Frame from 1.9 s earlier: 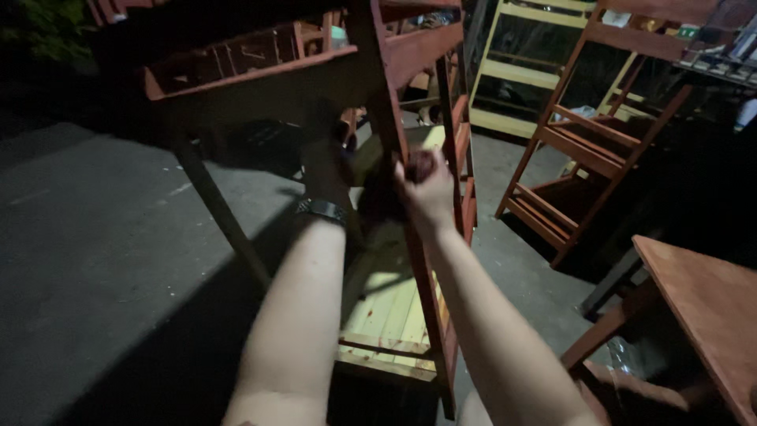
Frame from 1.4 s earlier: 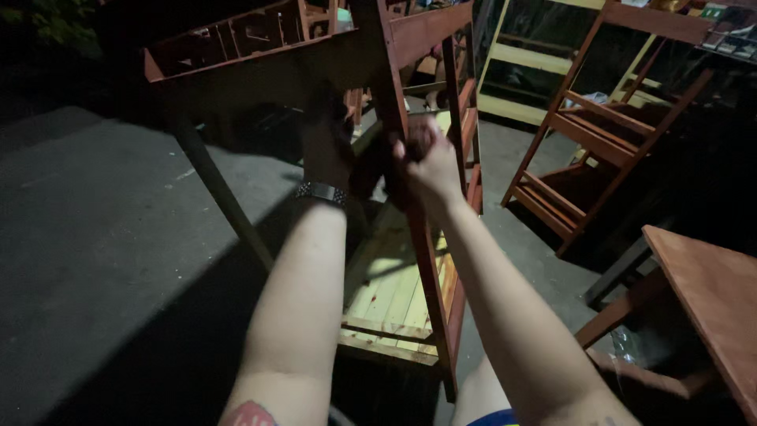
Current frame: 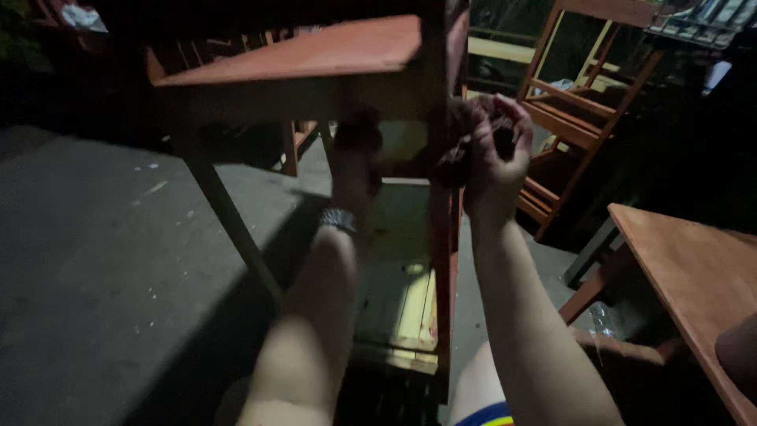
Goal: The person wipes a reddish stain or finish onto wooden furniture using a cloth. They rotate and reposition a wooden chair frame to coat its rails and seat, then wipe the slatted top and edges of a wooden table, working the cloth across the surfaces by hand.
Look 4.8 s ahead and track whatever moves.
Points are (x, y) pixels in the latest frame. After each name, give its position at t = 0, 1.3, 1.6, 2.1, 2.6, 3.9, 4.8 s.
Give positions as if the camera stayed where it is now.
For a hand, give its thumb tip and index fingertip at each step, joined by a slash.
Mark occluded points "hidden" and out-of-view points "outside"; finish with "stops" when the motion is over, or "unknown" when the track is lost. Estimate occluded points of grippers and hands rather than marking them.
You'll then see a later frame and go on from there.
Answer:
partly stained wooden shelf rack: (355, 183) (432, 178) (420, 175) (423, 174) (429, 173) (449, 191) (455, 168)
reddish-brown staining cloth: (475, 142) (613, 207) (515, 171) (552, 162) (599, 205) (230, 162) (220, 178)
left hand: (364, 122)/(373, 121) (420, 161)/(430, 153) (416, 158)/(428, 149) (414, 150)/(427, 140) (415, 147)/(432, 138) (200, 176)/(231, 149) (168, 158)/(185, 148)
right hand: (481, 125)/(492, 106) (529, 204)/(550, 192) (425, 199)/(432, 187) (485, 188)/(492, 173) (532, 213)/(552, 191) (258, 190)/(238, 179) (364, 194)/(355, 153)

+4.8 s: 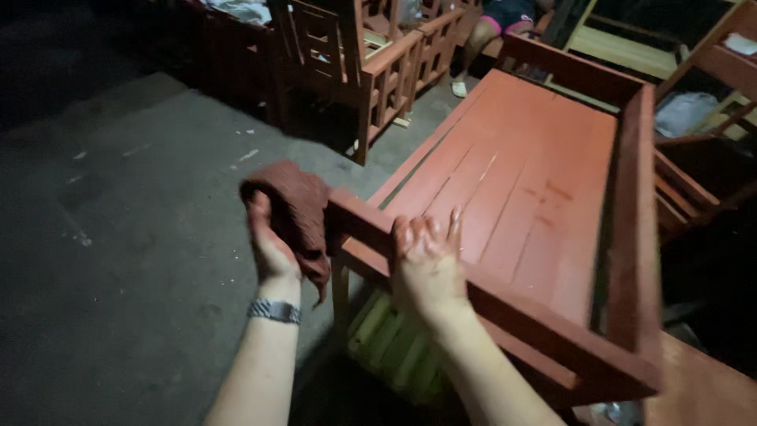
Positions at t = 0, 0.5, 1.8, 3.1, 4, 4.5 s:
partly stained wooden shelf rack: (497, 248) (496, 267) (520, 186) (553, 170) (542, 194) (548, 188)
reddish-brown staining cloth: (293, 213) (315, 248) (403, 111) (488, 80) (618, 145) (556, 76)
left hand: (257, 202)/(272, 179) (343, 238)/(289, 226) (423, 107)/(384, 76) (494, 80)/(480, 64) (547, 69)/(544, 75) (545, 77)/(545, 80)
right hand: (404, 256)/(406, 217) (403, 317)/(399, 273) (533, 100)/(539, 86) (469, 106)/(512, 67) (636, 137)/(692, 153) (541, 89)/(574, 59)

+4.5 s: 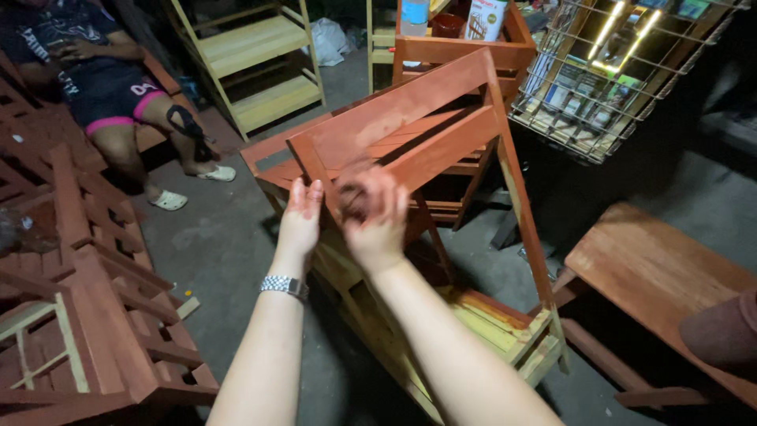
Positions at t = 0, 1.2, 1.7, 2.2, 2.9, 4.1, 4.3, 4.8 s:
partly stained wooden shelf rack: (408, 237) (404, 227) (390, 217) (381, 216) (379, 213) (390, 218) stops
reddish-brown staining cloth: (358, 199) (373, 176) (446, 127) (466, 141) (458, 105) (396, 89) (332, 121) (289, 149)
left hand: (319, 184)/(302, 174) (287, 198)/(288, 185) (277, 196)/(278, 189) (265, 194)/(274, 191) (260, 198)/(265, 194) (286, 195)/(288, 192) (277, 203)/(287, 191) (260, 205)/(276, 179)
right hand: (355, 214)/(359, 179) (364, 197)/(359, 166) (440, 136)/(441, 112) (467, 137)/(474, 115) (454, 97)/(465, 71) (387, 110)/(400, 67) (320, 143)/(323, 91) (281, 188)/(246, 150)

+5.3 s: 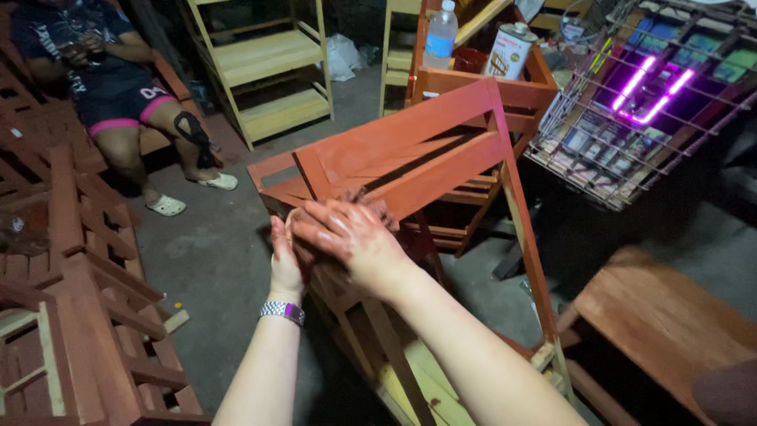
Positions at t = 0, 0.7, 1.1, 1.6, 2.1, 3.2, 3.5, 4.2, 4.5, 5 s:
partly stained wooden shelf rack: (408, 254) (404, 252) (402, 240) (396, 237) (393, 234) (391, 240) (395, 243) stops
reddish-brown staining cloth: (331, 227) (371, 253) (346, 228) (374, 280) (395, 346) (332, 247) (366, 297) (397, 315) (329, 213) (367, 289)
left hand: (270, 221)/(307, 205) (273, 196)/(304, 186) (271, 192)/(300, 181) (315, 227)/(328, 225) (322, 223)/(327, 227) (303, 220)/(308, 225) (304, 228)/(311, 229) (304, 212)/(286, 177) stops
right hand: (328, 256)/(297, 225) (372, 254)/(384, 208) (331, 261)/(349, 212) (360, 304)/(378, 263) (385, 366)/(401, 324) (321, 270)/(342, 222) (353, 317)/(376, 271) (382, 319)/(409, 282) (320, 243)/(329, 190) (356, 319)/(361, 274)

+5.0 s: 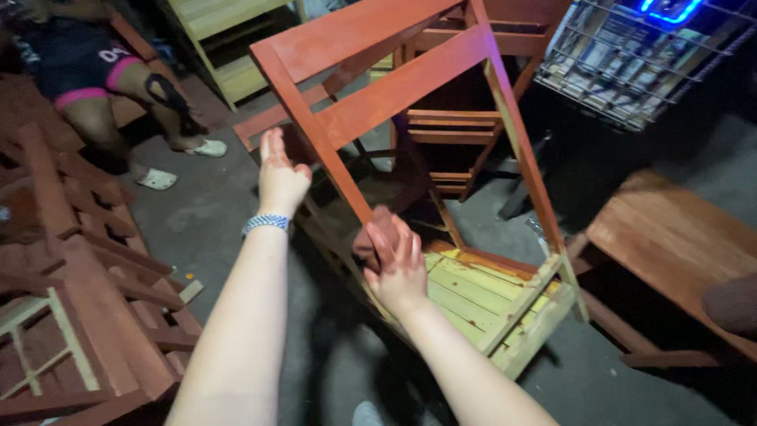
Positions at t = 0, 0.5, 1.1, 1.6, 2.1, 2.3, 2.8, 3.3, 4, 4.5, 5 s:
partly stained wooden shelf rack: (402, 189) (403, 192) (405, 190) (401, 191) (396, 195) (396, 186) (399, 195) (397, 191) (392, 180) (396, 178) (400, 173)
reddish-brown staining cloth: (376, 240) (382, 200) (402, 237) (446, 279) (379, 139) (402, 154) (368, 135) (413, 196) (412, 181) (448, 271) (412, 211)
left hand: (301, 166)/(278, 129) (306, 165)/(285, 128) (314, 164)/(296, 125) (316, 160)/(299, 122) (345, 163)/(343, 123) (349, 161)/(348, 121) (359, 162)/(358, 127) (359, 174)/(361, 134) (348, 166)/(344, 122) (349, 157)/(336, 109) (338, 152)/(322, 111)
right hand: (369, 271)/(369, 227) (370, 231)/(383, 179) (392, 270)/(402, 224) (434, 286)/(460, 259) (359, 162)/(337, 131) (379, 193)/(371, 170) (350, 168)/(336, 137) (385, 221)/(377, 195) (385, 215)/(377, 195) (429, 299)/(424, 281) (402, 238)/(406, 203)

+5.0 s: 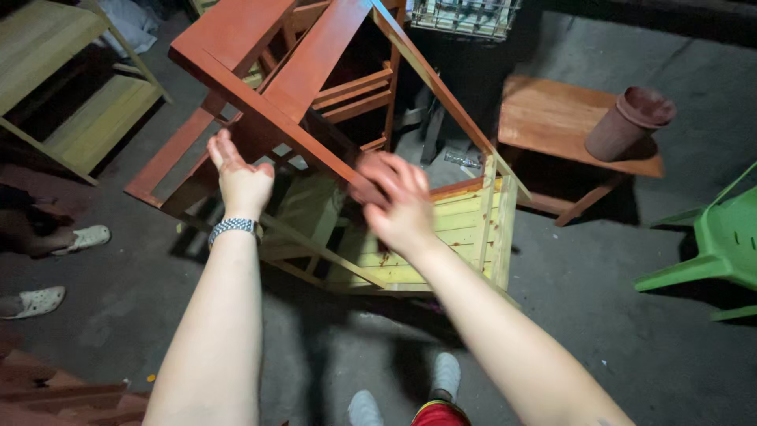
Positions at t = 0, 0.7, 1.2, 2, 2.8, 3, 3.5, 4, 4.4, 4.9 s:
partly stained wooden shelf rack: (331, 160) (328, 167) (325, 171) (327, 178) (316, 178) (304, 176) (307, 190) (330, 180) (340, 180) (332, 177)
reddish-brown staining cloth: (374, 180) (391, 224) (452, 262) (394, 223) (454, 210) (449, 199) (458, 233) (474, 248) (489, 255) (462, 178)
left hand: (261, 167)/(223, 132) (237, 168)/(196, 131) (227, 167)/(188, 132) (250, 167)/(207, 129) (250, 174)/(187, 161) (234, 183)/(165, 176) (239, 209)/(163, 211) (285, 185)/(216, 172) (332, 177)/(282, 153) (384, 176)/(339, 142)
right hand: (377, 209)/(366, 175) (391, 247)/(386, 218) (451, 277)/(452, 251) (388, 262)/(375, 246) (460, 214)/(458, 183) (445, 200)/(437, 180) (456, 226)/(445, 206) (474, 238)/(467, 214) (490, 244)/(486, 223) (483, 166)/(467, 136)

